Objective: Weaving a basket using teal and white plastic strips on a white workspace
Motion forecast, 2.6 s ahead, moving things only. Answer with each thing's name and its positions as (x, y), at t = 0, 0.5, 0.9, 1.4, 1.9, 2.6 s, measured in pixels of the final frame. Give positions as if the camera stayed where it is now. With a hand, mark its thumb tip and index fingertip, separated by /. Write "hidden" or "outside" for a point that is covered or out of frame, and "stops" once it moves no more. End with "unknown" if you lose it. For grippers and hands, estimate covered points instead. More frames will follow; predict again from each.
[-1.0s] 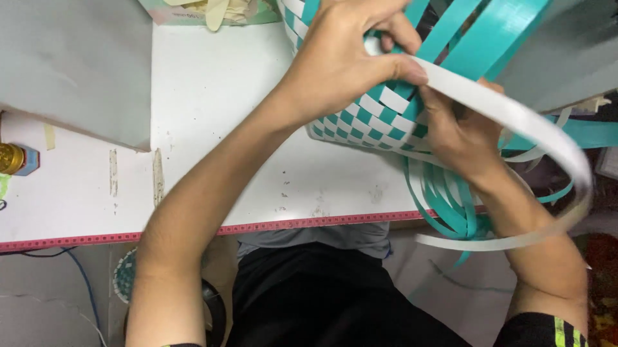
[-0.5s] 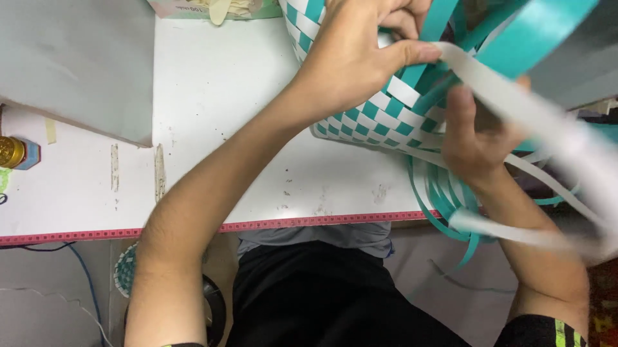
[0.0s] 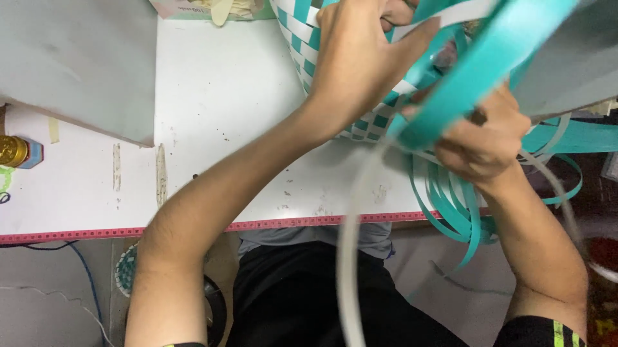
teal and white woven basket: (391, 77) (398, 83) (404, 83) (407, 81) (404, 80) (397, 79)
white plastic strip: (355, 207) (433, 157) (505, 111) (497, 122) (501, 146) (552, 95)
left hand: (434, 17)/(380, 37) (452, 55)/(415, 61) (445, 62)/(407, 68) (451, 64)/(468, 23) (451, 53)/(391, 60) (439, 50)/(383, 63)
right hand: (418, 119)/(407, 116) (441, 67)/(455, 88) (479, 55)/(458, 50) (442, 107)/(456, 49) (452, 111)/(449, 93) (434, 97)/(448, 106)

